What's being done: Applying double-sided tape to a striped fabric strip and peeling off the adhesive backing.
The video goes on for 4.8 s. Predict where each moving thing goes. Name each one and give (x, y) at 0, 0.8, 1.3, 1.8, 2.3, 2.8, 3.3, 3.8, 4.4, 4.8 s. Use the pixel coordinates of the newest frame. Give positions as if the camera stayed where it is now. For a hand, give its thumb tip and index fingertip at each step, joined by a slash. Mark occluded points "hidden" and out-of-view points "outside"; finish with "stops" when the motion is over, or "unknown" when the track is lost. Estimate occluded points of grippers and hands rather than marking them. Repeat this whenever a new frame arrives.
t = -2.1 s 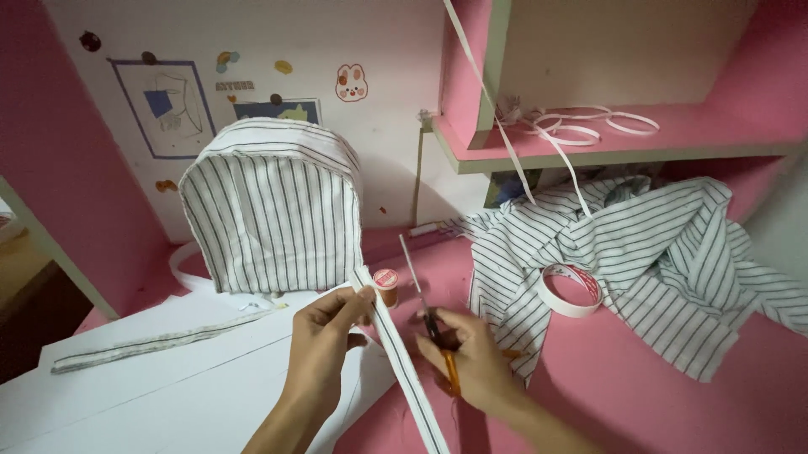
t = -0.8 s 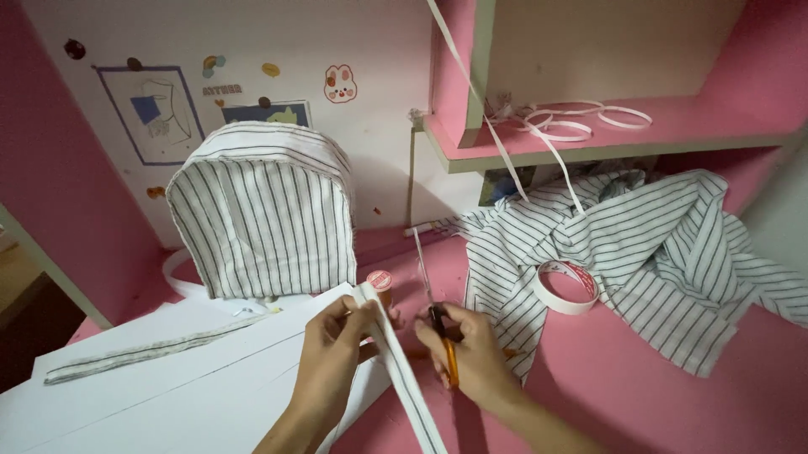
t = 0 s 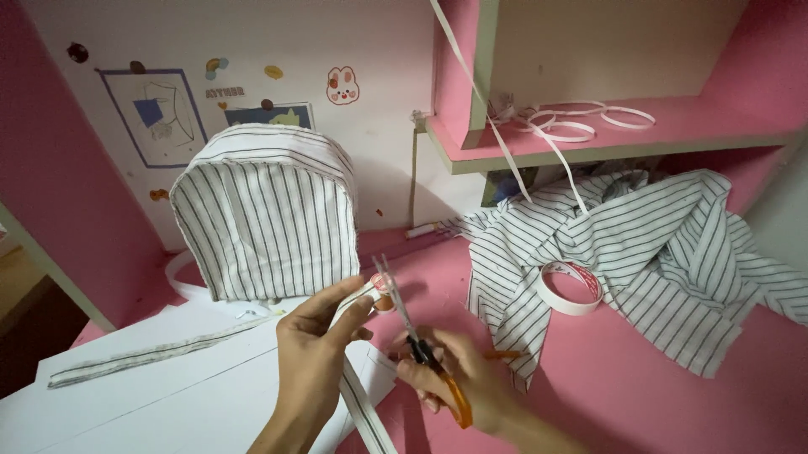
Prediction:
orange-handled scissors: (419, 347) (436, 307) (467, 284) (495, 299) stops
striped fabric strip: (355, 397) (340, 394) (334, 394) (341, 397) (335, 382) (351, 341) (378, 363) (275, 283) (136, 288) (61, 337)
sewing needle with thread: hidden (432, 384) (432, 384) (401, 370) hidden hidden hidden hidden hidden hidden
left hand: (369, 301)/(364, 279) (362, 297)/(355, 286) (310, 272)/(341, 284) (327, 276)/(356, 291) (235, 262)/(269, 267) (186, 267)/(224, 268) (390, 377)/(371, 364) (286, 268)/(292, 270) (138, 270)/(163, 289) (49, 318)/(80, 329)
right hand: (397, 364)/(391, 355) (417, 337)/(440, 301) (463, 303)/(456, 295) (412, 366)/(412, 371) (469, 285)/(471, 285) (499, 265)/(502, 256) (478, 281)/(482, 264) (503, 267)/(500, 260) (565, 264)/(557, 257) (580, 254)/(578, 242)

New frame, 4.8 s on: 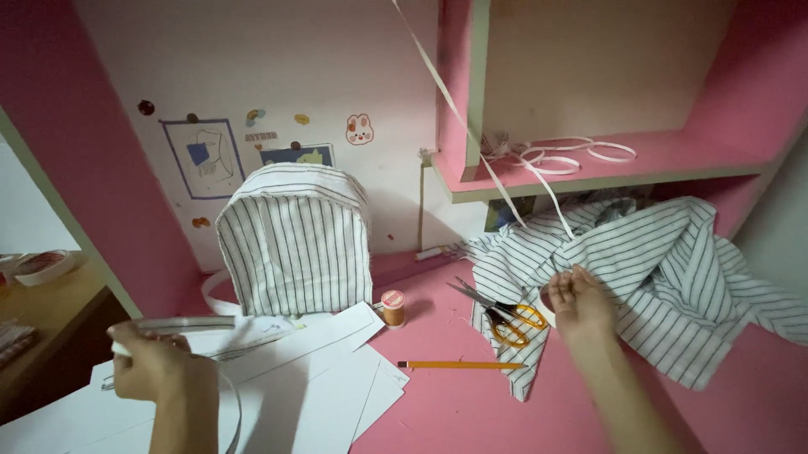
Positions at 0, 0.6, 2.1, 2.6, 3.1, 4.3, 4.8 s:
striped fabric strip: (126, 343) (234, 269) (259, 372) stops
left hand: (116, 327)/(142, 337) (233, 270)/(244, 300) (359, 343)/(352, 309) (400, 355)/(405, 367) (393, 336)/(402, 346) (418, 358)/(423, 355) (412, 366)/(420, 364)
right hand: (575, 276)/(575, 265) (517, 280)/(517, 280) (486, 291)/(482, 280) (435, 351)/(429, 343) (428, 351)/(425, 361) (430, 360)/(426, 356) (458, 317)/(456, 313)

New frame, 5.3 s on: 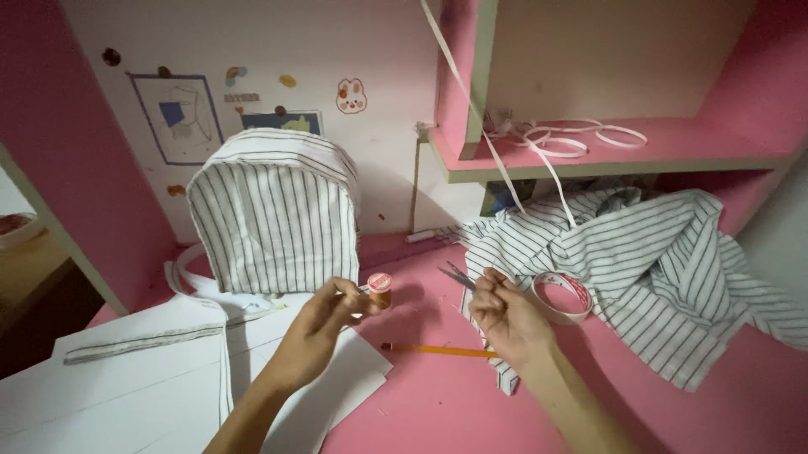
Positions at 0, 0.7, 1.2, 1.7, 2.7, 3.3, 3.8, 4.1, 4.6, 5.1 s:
striped fabric strip: (225, 347) (225, 347) (212, 341) (240, 326) (405, 321) (383, 300) (314, 281) (240, 265) (131, 289) (65, 329)
left hand: (353, 294)/(358, 307) (304, 282)/(312, 288) (177, 273)/(166, 278) (249, 298)/(255, 307) (401, 347)/(410, 339) (394, 320)/(413, 324) (339, 289)/(330, 319) (265, 273)/(269, 282) (150, 279)/(145, 293) (105, 336)/(82, 333)
right hand: (491, 280)/(490, 276) (486, 287)/(477, 281) (536, 274)/(532, 268) (476, 289)/(473, 290) (436, 328)/(426, 323) (433, 320)/(424, 319) (510, 273)/(505, 264) (484, 283)/(476, 283) (600, 264)/(597, 260) (636, 263)/(630, 256)

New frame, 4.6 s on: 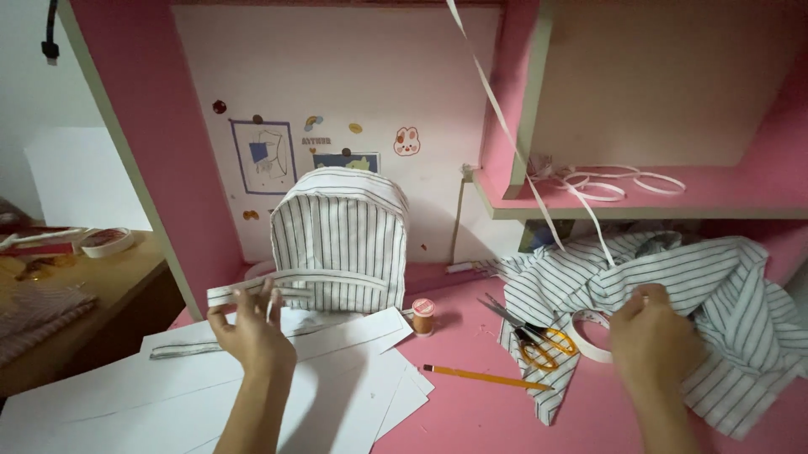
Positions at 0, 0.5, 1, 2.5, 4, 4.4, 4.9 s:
striped fabric strip: (234, 293) (170, 323) (215, 277) (457, 355) (449, 340) stops
sewing needle with thread: hidden hidden hidden (475, 333) (457, 341) stops
left hand: (238, 287)/(232, 299) (189, 335)/(173, 330) (233, 280)/(216, 275) (450, 348)/(456, 342) (445, 342)/(439, 343) (447, 346)/(438, 346) (450, 347)/(458, 355)
right hand: (642, 302)/(638, 298) (679, 304)/(673, 297) (635, 281)/(630, 278) (480, 338)/(479, 339) (465, 352)/(459, 352) (463, 353)/(459, 353) (470, 352)/(461, 353)

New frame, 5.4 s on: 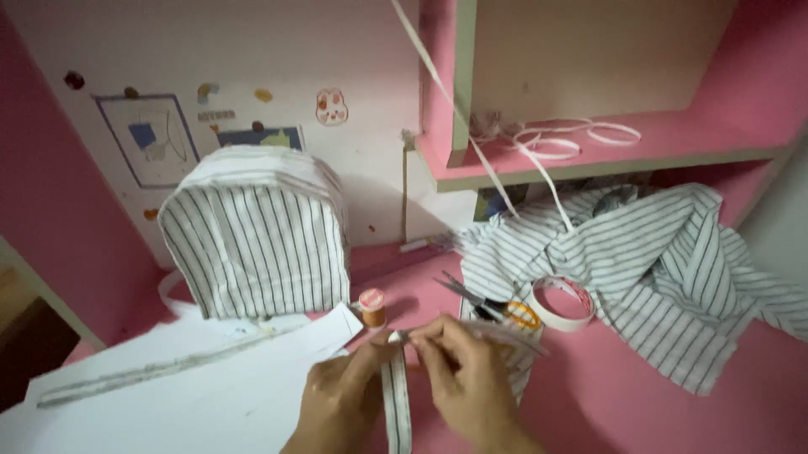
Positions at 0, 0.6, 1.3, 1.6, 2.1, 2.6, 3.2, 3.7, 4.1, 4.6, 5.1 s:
striped fabric strip: (396, 338) (403, 354) (360, 338) (385, 344) (399, 332) (397, 363) (390, 358) (393, 365) (391, 369) (349, 345) (262, 285)
sewing needle with thread: (403, 342) (410, 347) (389, 342) (397, 339) (385, 336) (407, 334) (420, 337) (416, 335) (419, 344) hidden hidden
left hand: (374, 359)/(395, 333) (370, 358)/(397, 369) (344, 341)/(357, 336) (372, 351)/(378, 345) (376, 349)/(393, 353) (397, 357)/(407, 352) (384, 360)/(400, 345) (394, 365)/(408, 363) (393, 369)/(403, 372) (368, 356)/(356, 359) (260, 289)/(257, 284)
right hand: (418, 341)/(416, 353) (411, 347)/(417, 365) (405, 356)/(399, 347) (407, 348)/(403, 354) (437, 331)/(438, 297) (413, 335)/(415, 354) (427, 322)/(417, 333) (422, 335)/(421, 338) (429, 333)/(423, 326) (507, 278)/(515, 285) (508, 273)/(508, 277)

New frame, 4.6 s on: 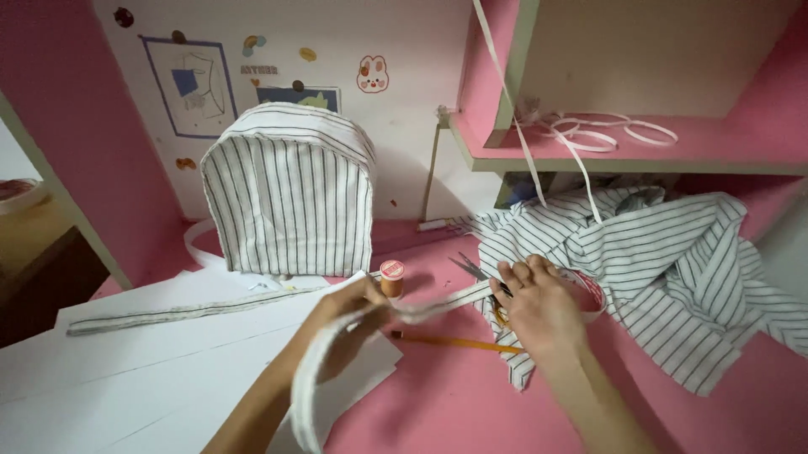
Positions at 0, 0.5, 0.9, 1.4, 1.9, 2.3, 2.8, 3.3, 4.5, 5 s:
striped fabric strip: (376, 306) (297, 241) (258, 252) (395, 290) (394, 303) (400, 313) (401, 324) (382, 297) (304, 248) (271, 235)
sewing needle with thread: hidden hidden hidden hidden (424, 314) (422, 314) (449, 295) hidden hidden hidden
left hand: (393, 319)/(382, 320) (294, 244)/(292, 239) (259, 242)/(255, 255) (397, 305)/(403, 294) (406, 306)/(420, 303) (425, 317)/(423, 340) (421, 334)/(393, 347) (396, 322)/(410, 300) (305, 251)/(309, 257) (268, 237)/(276, 244)
right hand: (529, 265)/(537, 271) (530, 259)/(530, 263) (542, 260)/(537, 261) (439, 313)/(427, 301) (434, 313)/(429, 309) (428, 335)/(415, 324) (463, 293)/(459, 281) (460, 298)/(453, 289) (501, 272)/(493, 268) (534, 263)/(529, 262)

